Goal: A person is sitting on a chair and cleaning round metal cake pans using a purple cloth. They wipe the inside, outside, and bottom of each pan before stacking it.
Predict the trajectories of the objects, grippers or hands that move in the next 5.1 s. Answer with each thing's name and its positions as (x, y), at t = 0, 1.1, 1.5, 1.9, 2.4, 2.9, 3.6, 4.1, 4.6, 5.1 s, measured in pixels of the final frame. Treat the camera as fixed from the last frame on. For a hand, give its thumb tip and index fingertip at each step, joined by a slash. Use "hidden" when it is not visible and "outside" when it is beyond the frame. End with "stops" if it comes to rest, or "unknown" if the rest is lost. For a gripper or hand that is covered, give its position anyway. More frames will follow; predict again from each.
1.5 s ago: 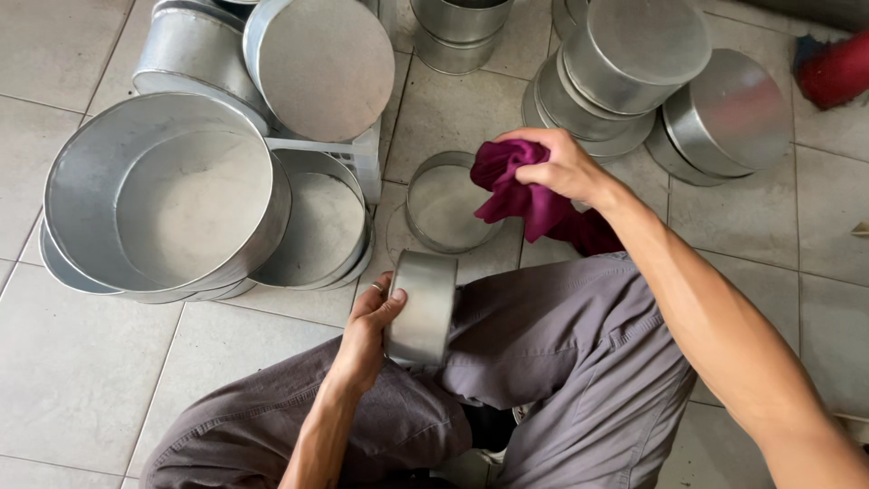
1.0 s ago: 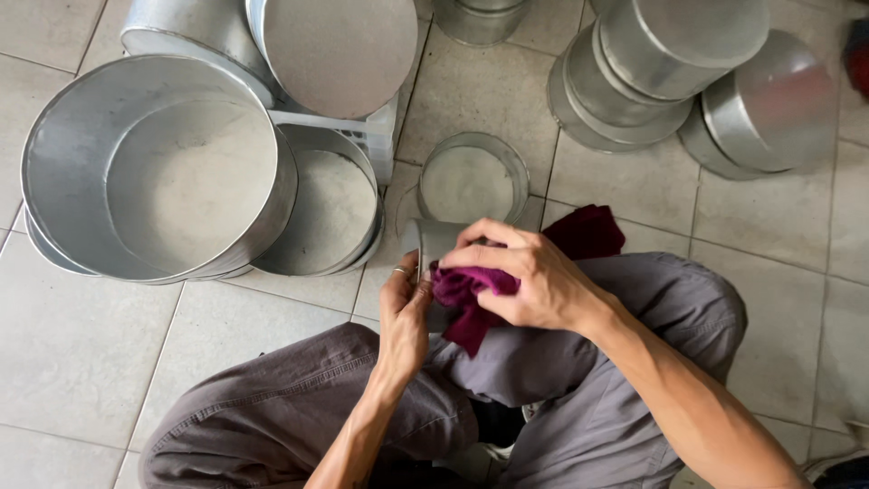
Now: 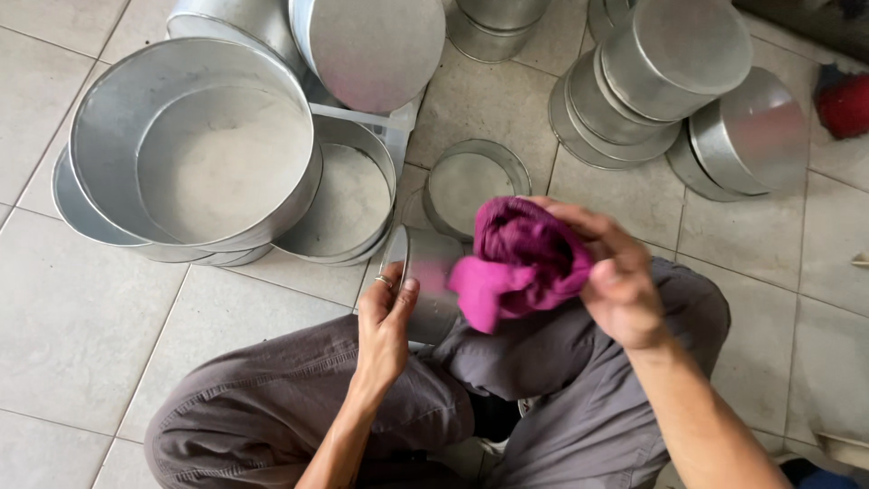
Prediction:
purple cloth: (519, 261) (477, 233) (491, 338) (492, 291) (467, 289) (480, 310) (490, 352) (448, 393) (469, 354) (444, 350)
small round metal cake pan: (424, 283) (454, 312) (458, 304) (458, 338) (430, 306) (429, 348) (429, 291) (434, 346) (416, 348) (422, 343)
left hand: (416, 284)/(431, 270) (439, 342)/(466, 339) (435, 305)/(434, 309) (464, 333)/(471, 307) (443, 322)/(431, 333) (408, 332)/(396, 369) (327, 331)/(339, 272) (398, 357)/(378, 305) (387, 358)/(363, 305) (393, 356)/(372, 308)
right hand: (597, 269)/(552, 216) (491, 222)/(473, 206) (512, 333)/(496, 300) (506, 269)/(489, 254) (475, 301)/(456, 275) (451, 302)/(449, 307) (453, 386)/(466, 356) (416, 383)/(384, 343) (415, 315)/(404, 311) (426, 314)/(420, 296)

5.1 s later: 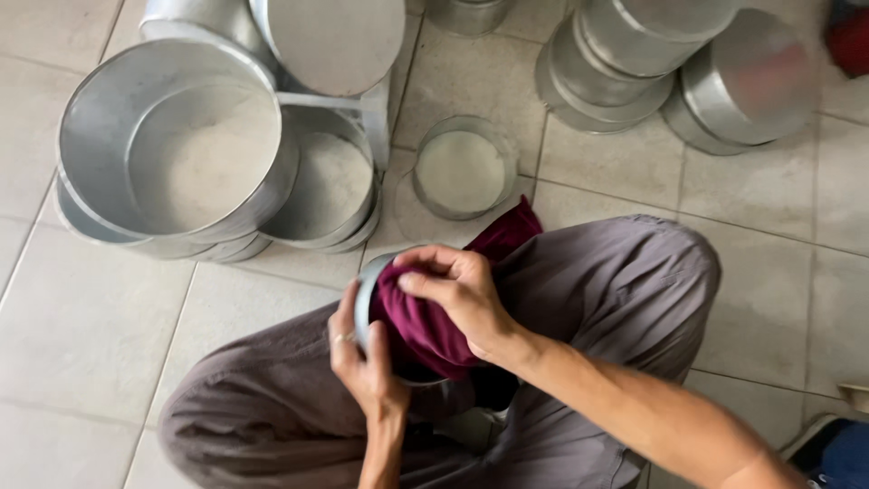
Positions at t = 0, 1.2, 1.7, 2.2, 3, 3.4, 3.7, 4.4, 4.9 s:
purple cloth: (424, 323) (422, 337) (480, 284) (481, 258) (477, 250) (496, 276) (492, 249) (462, 327) (517, 319)
small round metal cake pan: (405, 319) (416, 310) (411, 307) (393, 309) (387, 318) (430, 308) (420, 311) (411, 296) (432, 356)
left hand: (375, 333)/(354, 290) (375, 345)/(345, 287) (381, 344)/(351, 286) (376, 321)/(340, 276) (394, 318)/(359, 275) (445, 334)/(407, 287) (428, 329)/(391, 280) (380, 282)/(357, 249) (390, 301)/(350, 358)
right hand: (403, 290)/(396, 273) (434, 335)/(415, 313) (398, 357)/(384, 355) (389, 282)/(372, 277) (448, 325)/(434, 327) (427, 380)/(437, 381) (479, 339)/(460, 335) (463, 324)/(457, 342) (515, 381)/(467, 353)

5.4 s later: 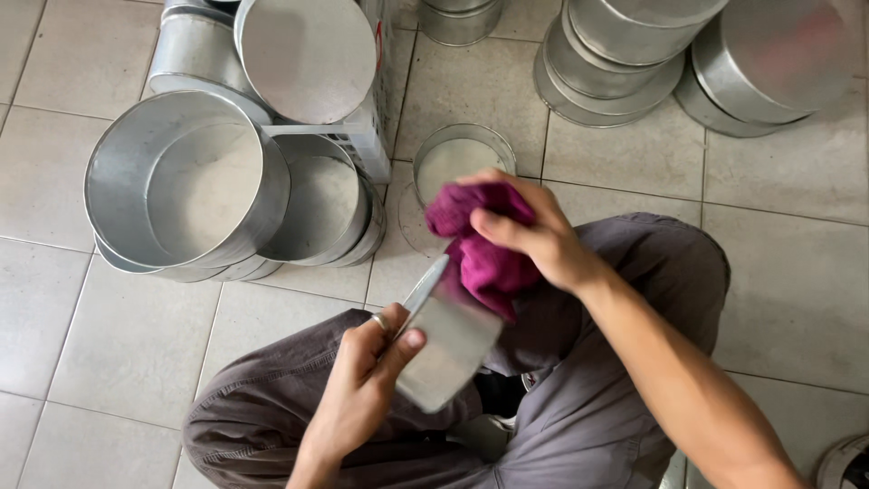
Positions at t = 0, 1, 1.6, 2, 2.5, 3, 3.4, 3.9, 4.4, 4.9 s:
purple cloth: (482, 244) (463, 246) (486, 347) (433, 323) (448, 328) (443, 329) (426, 322) (427, 336) (462, 347) (446, 349)
small round metal cake pan: (441, 340) (443, 350) (430, 324) (408, 316) (401, 341) (407, 330) (389, 329) (372, 325) (355, 325) (413, 347)
left hand: (423, 339)/(400, 366) (371, 370)/(376, 363) (414, 352)/(397, 318) (397, 352)/(410, 334) (404, 388)/(398, 408) (382, 348)/(390, 375) (363, 358)/(375, 366) (348, 376)/(357, 370) (333, 417)/(323, 388) (408, 400)/(420, 414)
right hand: (476, 230)/(454, 208) (479, 233)/(470, 238) (491, 334)/(474, 317) (409, 377)/(395, 328) (410, 285)/(384, 270) (420, 296)/(394, 282) (404, 327)/(382, 316) (411, 385)/(402, 333) (444, 308)/(440, 282) (387, 350)/(371, 340)

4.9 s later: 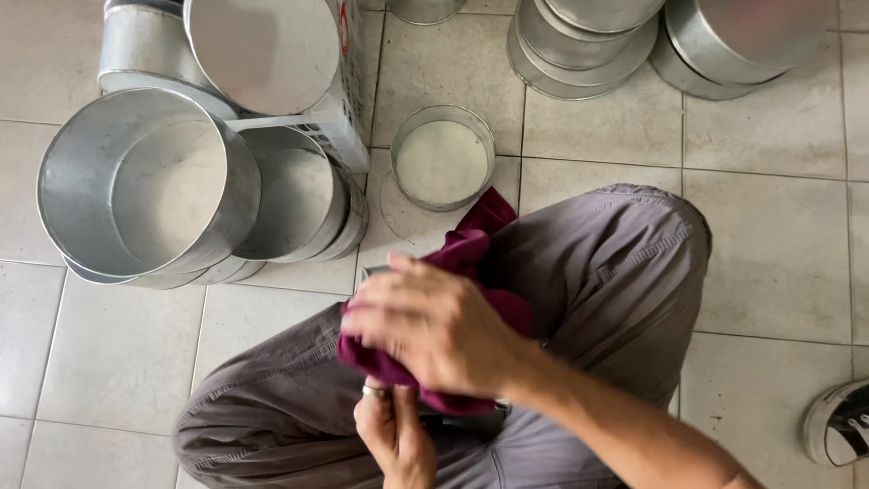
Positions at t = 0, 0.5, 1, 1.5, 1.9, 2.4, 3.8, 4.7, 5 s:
purple cloth: (428, 340) (482, 314) (456, 298) (441, 345) (426, 343) (447, 262) (431, 355) (422, 388) (422, 336)
small round metal cake pan: (401, 340) (378, 368) (370, 310) (417, 330) (415, 331) (385, 341) (384, 313) (381, 323) (365, 257)
left hand: (399, 393)/(412, 406) (289, 387)/(309, 370) (359, 361)/(311, 293) (385, 364)/(364, 311) (370, 360)/(363, 310) (359, 351)/(344, 306) (331, 314)/(316, 270) (350, 335)/(327, 266) (368, 336)/(274, 263)
right hand: (368, 344)/(351, 336) (408, 310)/(391, 318) (373, 425)/(370, 377) (377, 332)/(382, 306) (395, 365)/(386, 318) (381, 319)/(387, 328) (435, 367)/(402, 362) (402, 392)/(383, 388) (397, 342)/(386, 329)

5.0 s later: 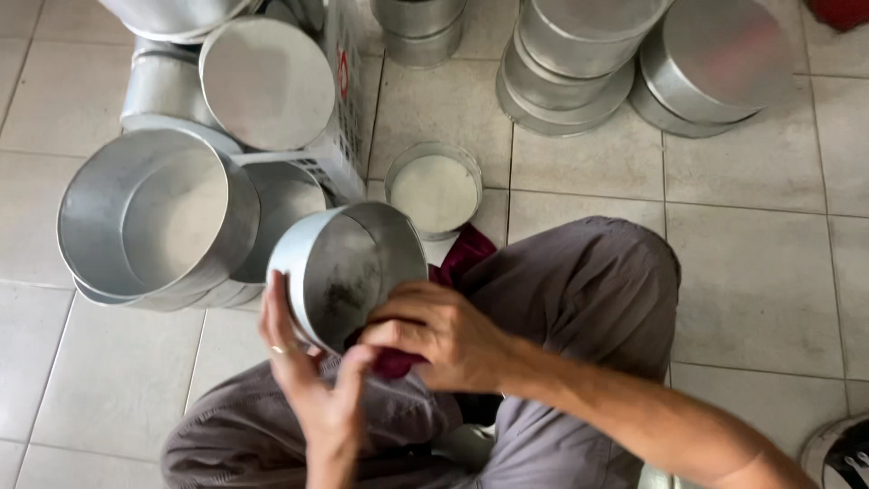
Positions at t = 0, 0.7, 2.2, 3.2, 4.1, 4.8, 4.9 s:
purple cloth: (401, 353) (416, 394) (435, 256) (426, 273) (434, 258) (411, 359) (425, 308)
small round metal cake pan: (349, 278) (380, 324) (382, 347) (409, 341) (419, 345) (370, 343) (383, 353)
left hand: (345, 351)/(266, 282) (394, 356)/(342, 300) (351, 365)/(346, 378) (393, 397)/(380, 369) (384, 408)/(391, 398) (311, 376)/(326, 357) (320, 380)/(334, 363)
right hand: (377, 359)/(366, 346) (382, 392)/(361, 353) (432, 268)/(438, 220) (430, 267)/(423, 257) (453, 251)/(441, 260) (416, 402)/(402, 369) (420, 339)/(412, 311)

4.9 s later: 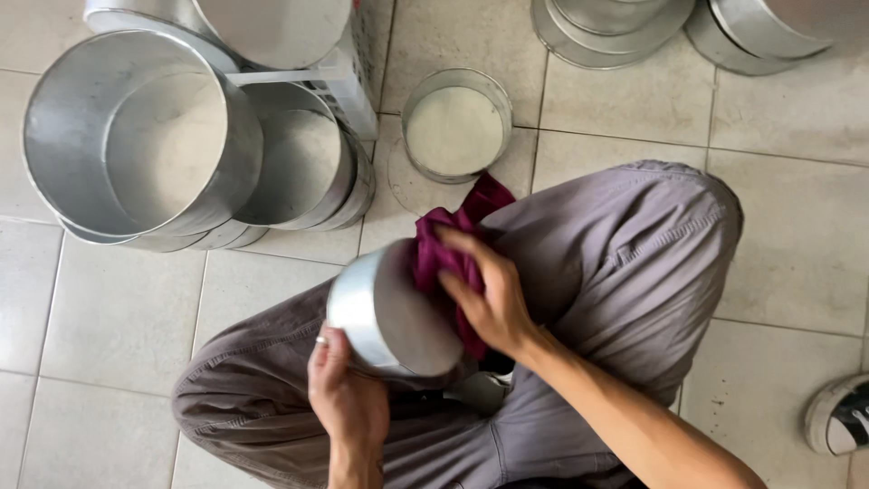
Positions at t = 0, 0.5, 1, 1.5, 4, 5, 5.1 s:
purple cloth: (448, 265) (404, 311) (451, 257) (455, 256) (479, 226) (669, 301) (599, 285)
small round metal cake pan: (394, 310) (398, 351) (96, 174) (138, 148) (158, 157) stops
shiny round metal cake pan: outside outside outside outside outside (387, 240) (410, 248)
left hand: (330, 339)/(344, 320) (385, 358)/(393, 364) (127, 253)/(117, 297) (170, 133)/(131, 100) outside (381, 257)/(408, 250) (396, 271)/(424, 284)
right hand: (443, 299)/(433, 268) (374, 355)/(361, 338) (438, 211)/(430, 220) (426, 239)/(417, 242) (415, 282)/(410, 296) (770, 215)/(716, 227) (516, 313)/(581, 215)

